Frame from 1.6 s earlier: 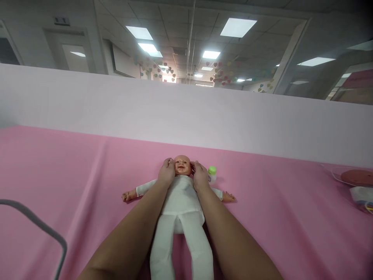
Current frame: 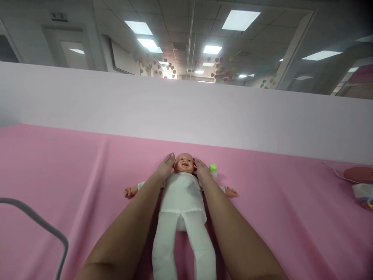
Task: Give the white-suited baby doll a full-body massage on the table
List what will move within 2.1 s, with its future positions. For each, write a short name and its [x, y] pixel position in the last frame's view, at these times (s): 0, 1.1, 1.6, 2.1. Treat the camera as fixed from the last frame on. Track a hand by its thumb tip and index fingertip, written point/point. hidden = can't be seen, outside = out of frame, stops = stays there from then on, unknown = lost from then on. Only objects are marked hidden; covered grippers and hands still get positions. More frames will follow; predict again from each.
left hand: [174, 155]/[176, 155] [175, 153]/[178, 160] [176, 157]/[178, 164] [175, 156]/[179, 161]

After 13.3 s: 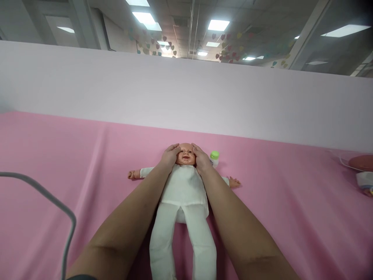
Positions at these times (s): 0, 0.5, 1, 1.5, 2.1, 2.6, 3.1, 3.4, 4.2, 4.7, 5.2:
left hand: [182, 146]/[181, 145] [186, 158]/[177, 143] [185, 156]/[177, 143] [182, 152]/[176, 143] [184, 155]/[176, 144] [180, 151]/[176, 144] [180, 149]/[176, 143] [185, 155]/[176, 143] [179, 148]/[176, 144] [183, 154]/[176, 143] [182, 151]/[177, 144]
right hand: [191, 148]/[191, 143] [186, 158]/[193, 143] [183, 159]/[193, 142] [187, 152]/[191, 144] [183, 157]/[190, 144] [189, 150]/[191, 143] [187, 151]/[191, 144] [183, 155]/[190, 144] unknown

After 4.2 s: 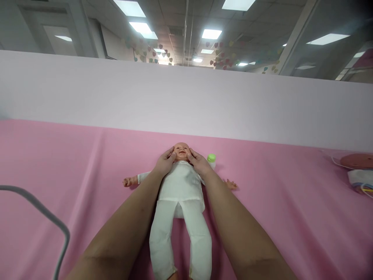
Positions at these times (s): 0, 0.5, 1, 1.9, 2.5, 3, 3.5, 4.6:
left hand: [176, 152]/[174, 148] [180, 158]/[174, 148] [180, 155]/[174, 148] [176, 153]/[175, 148] [181, 159]/[174, 148] [177, 153]/[175, 148] [182, 159]/[175, 148] [206, 150]/[205, 155]

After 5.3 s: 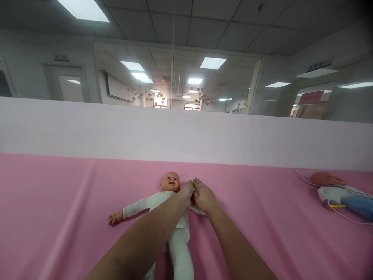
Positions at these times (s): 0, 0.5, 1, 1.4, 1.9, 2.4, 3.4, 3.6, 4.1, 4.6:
left hand: [193, 180]/[200, 186] [188, 173]/[195, 179] [141, 189]/[161, 191] [131, 193]/[157, 192] [128, 193]/[153, 193] [135, 195]/[160, 196] [162, 216]/[165, 208] [165, 221]/[167, 208] [173, 233]/[171, 214] [179, 220]/[180, 204]
right hand: [196, 191]/[193, 179] [186, 189]/[187, 175] [134, 243]/[147, 204] [102, 271]/[128, 218] outside/[137, 227] [132, 257]/[146, 209] [175, 261]/[166, 237] [168, 243]/[165, 214] [178, 213]/[181, 197] [177, 218]/[182, 198]

